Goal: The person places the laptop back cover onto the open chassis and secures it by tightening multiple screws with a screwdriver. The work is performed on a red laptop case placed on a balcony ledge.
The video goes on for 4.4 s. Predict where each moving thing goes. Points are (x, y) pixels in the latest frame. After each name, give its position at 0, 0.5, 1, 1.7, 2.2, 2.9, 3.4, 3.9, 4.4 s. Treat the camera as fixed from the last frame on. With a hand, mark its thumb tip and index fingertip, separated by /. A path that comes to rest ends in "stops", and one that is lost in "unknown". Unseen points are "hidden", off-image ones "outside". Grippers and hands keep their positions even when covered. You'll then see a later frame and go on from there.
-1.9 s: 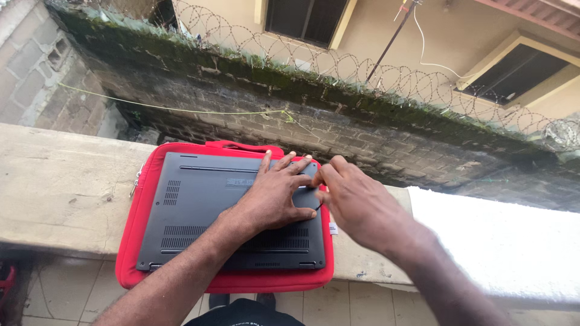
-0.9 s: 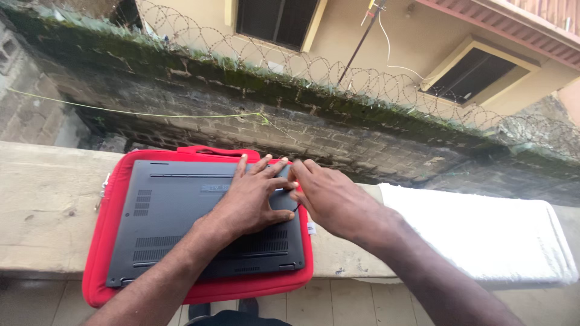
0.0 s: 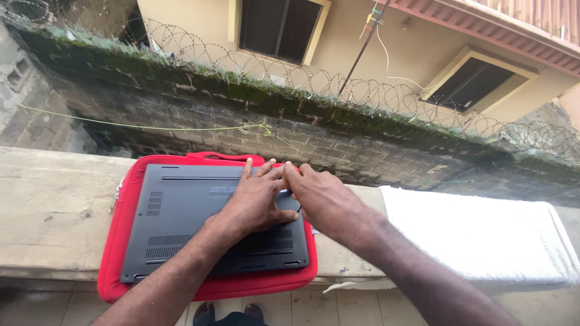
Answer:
thin metal screwdriver: (299, 208) (301, 208) (301, 209) (327, 205) (347, 202) (365, 220) (363, 220) (369, 226) (290, 215)
left hand: (294, 220)/(295, 187) (293, 223)/(296, 185) (293, 223)/(294, 188) (294, 221)/(296, 186) (295, 215)/(295, 188) (295, 208)/(298, 180) (346, 238)/(346, 234) (352, 254)/(352, 248) (286, 247)/(287, 238)
right hand: (309, 200)/(294, 175) (311, 195)/(301, 182) (307, 191)/(305, 181) (301, 195)/(297, 177) (356, 192)/(356, 189) (361, 235)/(359, 228) (360, 234)/(360, 229) (362, 232)/(364, 229) (303, 237)/(299, 230)

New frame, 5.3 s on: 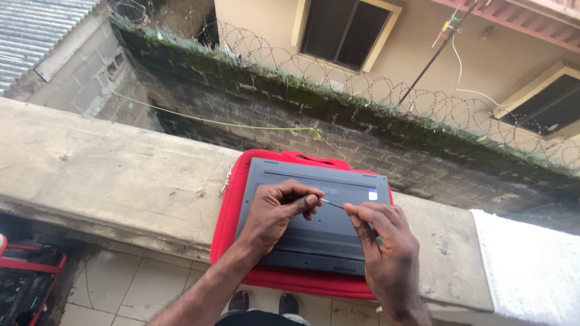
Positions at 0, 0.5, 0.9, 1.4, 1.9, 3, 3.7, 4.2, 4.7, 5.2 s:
thin metal screwdriver: (336, 206) (340, 201) (342, 213) (334, 223) (345, 201) (320, 211) (314, 214) (314, 216) (324, 217) (324, 216)
tiny screw: (321, 199) (322, 198) (327, 212) hidden hidden hidden hidden hidden hidden hidden
left hand: (313, 199)/(320, 194) (318, 201)/(323, 195) (325, 219)/(329, 210) (324, 229)/(322, 222) (327, 230)/(316, 225) (253, 210)/(253, 204) (259, 217)/(259, 209) (265, 216)/(263, 208) (306, 221)/(312, 218) (312, 213)/(312, 205)
right hand: (352, 219)/(349, 208) (360, 213)/(357, 201) (362, 225)/(351, 211) (357, 235)/(342, 220) (345, 218)/(344, 217) (327, 222)/(331, 223) (324, 223)/(331, 223) (322, 224)/(334, 226) (322, 225)/(340, 221) (323, 226)/(340, 220)

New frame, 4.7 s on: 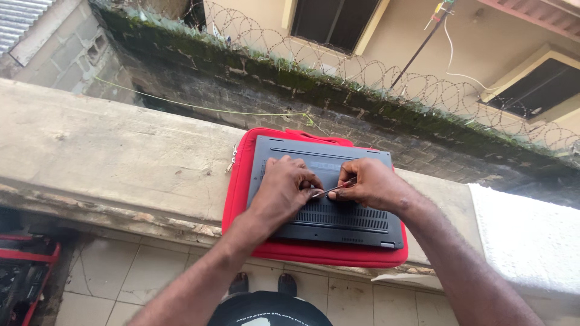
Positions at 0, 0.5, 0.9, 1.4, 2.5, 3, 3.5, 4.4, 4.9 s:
thin metal screwdriver: (332, 189) (332, 188) (337, 196) (356, 196) (349, 197) (350, 195) (347, 194) (343, 191) (341, 190)
left hand: (315, 193)/(321, 189) (320, 185)/(320, 177) (332, 196)/(326, 184) (327, 196)/(324, 185) (331, 194)/(326, 192) (331, 192)/(325, 188) (330, 194)/(325, 192) stops
right hand: (329, 197)/(346, 193) (331, 197)/(347, 192) (348, 197)/(350, 193) (380, 202)/(374, 196) (370, 199)/(365, 197) (371, 196)/(364, 195) (368, 197)/(363, 194) (361, 191)/(357, 187) (356, 189)/(354, 187)

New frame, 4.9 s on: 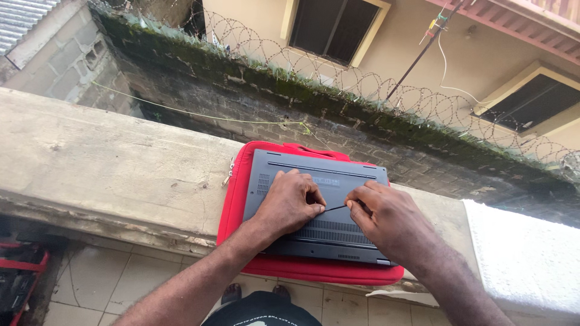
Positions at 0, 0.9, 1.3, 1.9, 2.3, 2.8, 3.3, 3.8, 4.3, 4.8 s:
thin metal screwdriver: (337, 207) (327, 205) (327, 205) (326, 204) (325, 204) (327, 203) (329, 201) (328, 204) hidden hidden
right hand: (352, 207)/(350, 204) (329, 192)/(321, 173) (338, 200)/(320, 182) (339, 205)/(324, 188) (336, 199)/(321, 183) (320, 205)/(322, 175) (345, 201)/(330, 185) (344, 200)/(334, 186) (342, 210)/(328, 189) (338, 200)/(329, 176)

